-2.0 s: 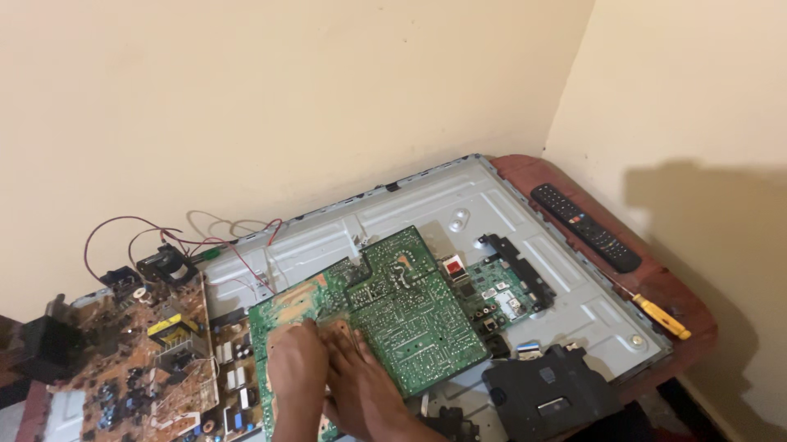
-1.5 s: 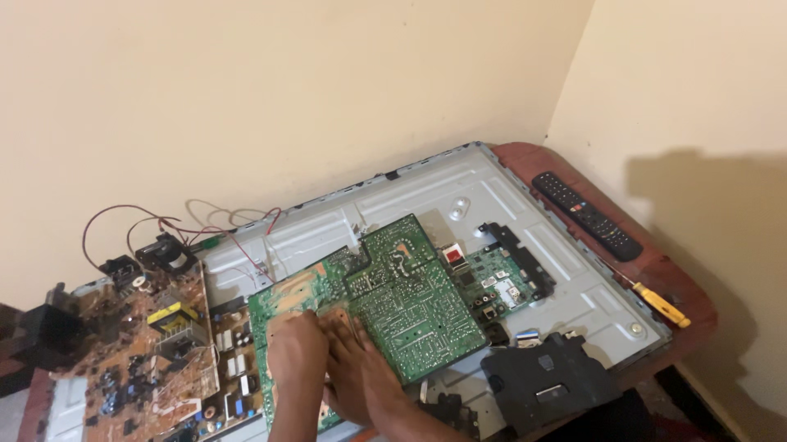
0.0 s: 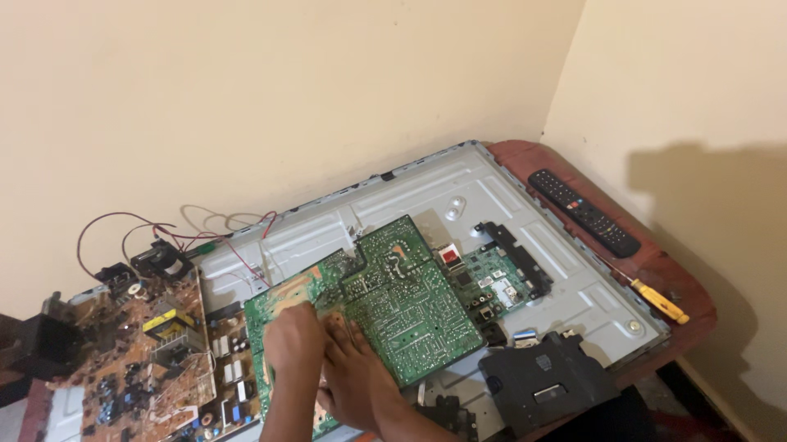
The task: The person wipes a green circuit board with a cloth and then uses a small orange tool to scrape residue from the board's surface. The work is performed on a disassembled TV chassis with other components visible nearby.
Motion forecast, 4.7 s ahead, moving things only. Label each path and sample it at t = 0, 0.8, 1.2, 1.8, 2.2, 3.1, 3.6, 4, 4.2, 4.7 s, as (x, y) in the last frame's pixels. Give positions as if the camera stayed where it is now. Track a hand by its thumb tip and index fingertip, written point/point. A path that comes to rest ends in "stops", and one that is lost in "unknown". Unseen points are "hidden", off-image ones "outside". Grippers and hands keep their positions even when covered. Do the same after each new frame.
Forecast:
orange toothbrush: hidden (361, 433) (361, 433) (361, 433) (361, 433) (361, 433) (361, 433) outside (362, 390) (324, 346)
thin metal scraper with dark handle: hidden hidden hidden hidden hidden hidden (264, 386) outside (204, 434) (217, 428)
left hand: (312, 321)/(308, 325) (311, 313)/(307, 321) (309, 313)/(308, 320) (312, 309)/(298, 310) (307, 312)/(304, 317) (312, 326)/(308, 331) (267, 385)/(263, 370) outside/(190, 431) outside/(195, 430) outside/(212, 424)
right hand: (318, 393)/(316, 337) (315, 392)/(309, 339) (320, 392)/(313, 337) (318, 391)/(312, 337) (318, 388)/(312, 335) (324, 386)/(313, 336) (332, 386)/(321, 355) outside (354, 420)/(330, 394) (319, 365)/(294, 349)

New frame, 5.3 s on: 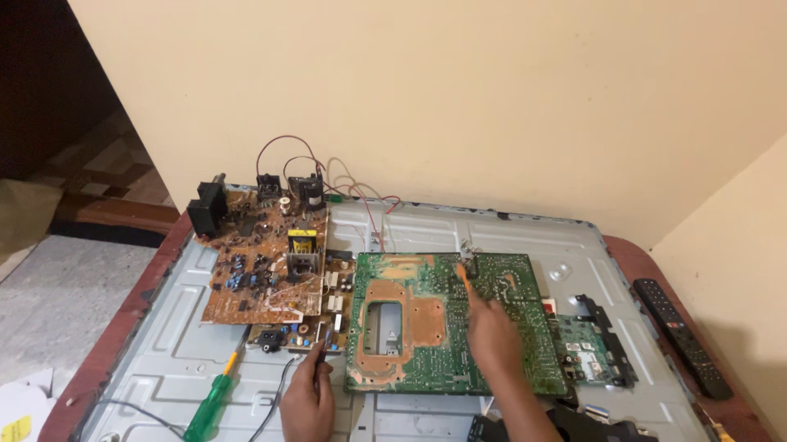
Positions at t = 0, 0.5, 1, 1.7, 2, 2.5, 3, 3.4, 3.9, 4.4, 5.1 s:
orange toothbrush: (471, 292) (457, 307) (449, 294) (397, 419) stops
thin metal scraper with dark handle: (321, 345) (320, 347) (322, 348) (314, 350) (314, 352) (305, 348) (403, 301) hidden hidden hidden hidden
left hand: (322, 368)/(317, 343) (320, 366)/(316, 342) (322, 369)/(318, 343) (316, 366)/(312, 344) (320, 361)/(305, 346) (306, 359)/(303, 352) (395, 302)/(392, 294) (407, 296)/(406, 300) (409, 301)/(407, 306) (410, 298)/(405, 300) (412, 304)/(409, 308)
right hand: (472, 318)/(466, 299) (458, 327)/(458, 313) (448, 308)/(449, 303) (424, 423)/(419, 415) (406, 382)/(402, 372) (416, 341)/(429, 319) (420, 348)/(426, 327) (407, 353)/(428, 322) (410, 353)/(425, 316) (412, 352)/(426, 323) (412, 348)/(424, 315)

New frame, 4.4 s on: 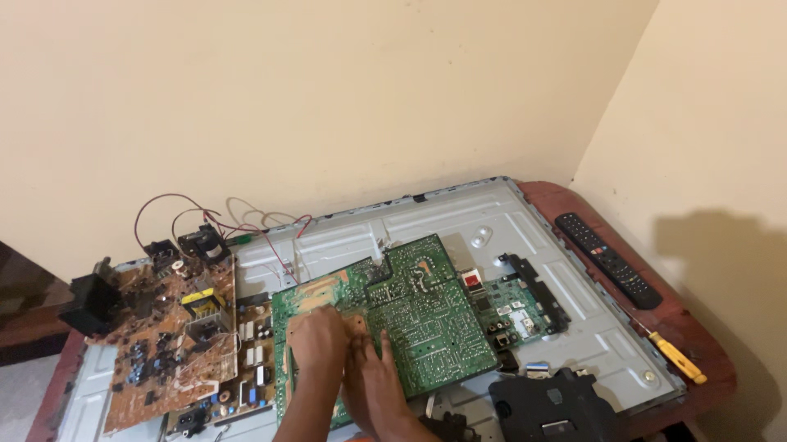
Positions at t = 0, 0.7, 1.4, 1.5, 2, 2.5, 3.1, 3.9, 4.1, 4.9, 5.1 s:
left hand: (329, 322)/(326, 325) (332, 328)/(331, 332) (330, 323)/(330, 327) (334, 325)/(332, 331) (337, 332)/(330, 336) (334, 330)/(334, 334) (334, 319)/(334, 326) (333, 342)/(328, 346) (329, 332)/(328, 335) stops

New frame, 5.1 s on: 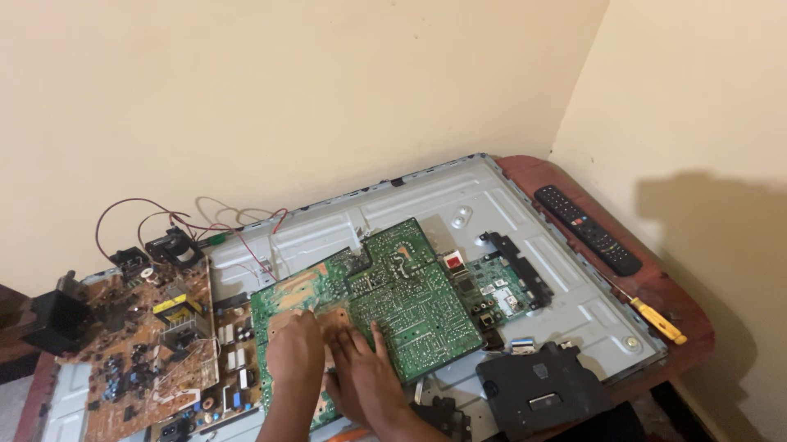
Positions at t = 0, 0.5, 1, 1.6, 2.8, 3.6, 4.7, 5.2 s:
left hand: (309, 327)/(308, 331) (314, 325)/(311, 328) (307, 328)/(303, 325) (309, 322)/(305, 323) (299, 315)/(294, 292) (302, 311)/(302, 318) (309, 318)/(305, 326) (296, 311)/(291, 326)

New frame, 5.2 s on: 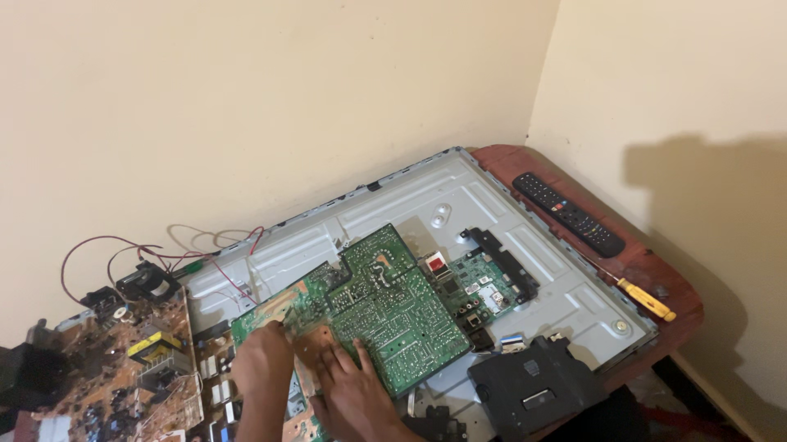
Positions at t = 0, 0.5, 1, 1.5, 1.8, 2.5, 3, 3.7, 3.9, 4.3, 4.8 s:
thin metal scraper with dark handle: (284, 324) (291, 328) (294, 331) (298, 335) (297, 335) (297, 336) (294, 333) (290, 329) (296, 341) (300, 339) (297, 335)
left hand: (278, 330)/(276, 346) (291, 338)/(283, 347) (290, 346)/(289, 355) (290, 352)/(289, 360) (288, 344)/(287, 352) (293, 356)/(289, 363) (290, 348)/(284, 362) (288, 345)/(284, 353) (288, 360)/(286, 367) (293, 357)/(293, 363) (300, 351)/(294, 359)

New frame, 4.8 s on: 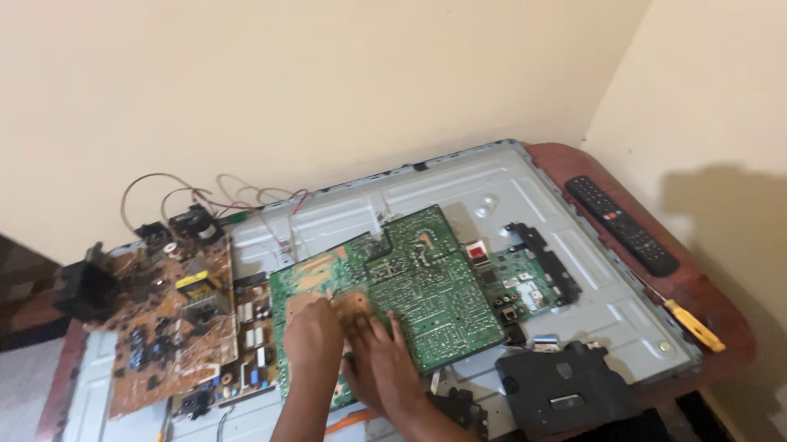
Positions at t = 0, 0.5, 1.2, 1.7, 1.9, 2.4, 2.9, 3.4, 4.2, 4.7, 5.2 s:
left hand: (332, 313)/(326, 321) (324, 316)/(323, 321) (325, 298)/(321, 293) (332, 300)/(326, 299) (342, 303)/(328, 305) (345, 309)/(336, 307) (325, 304)/(318, 310) (328, 298)/(328, 301) (323, 288)/(323, 293) (335, 300)/(326, 304) (342, 301)/(330, 302)

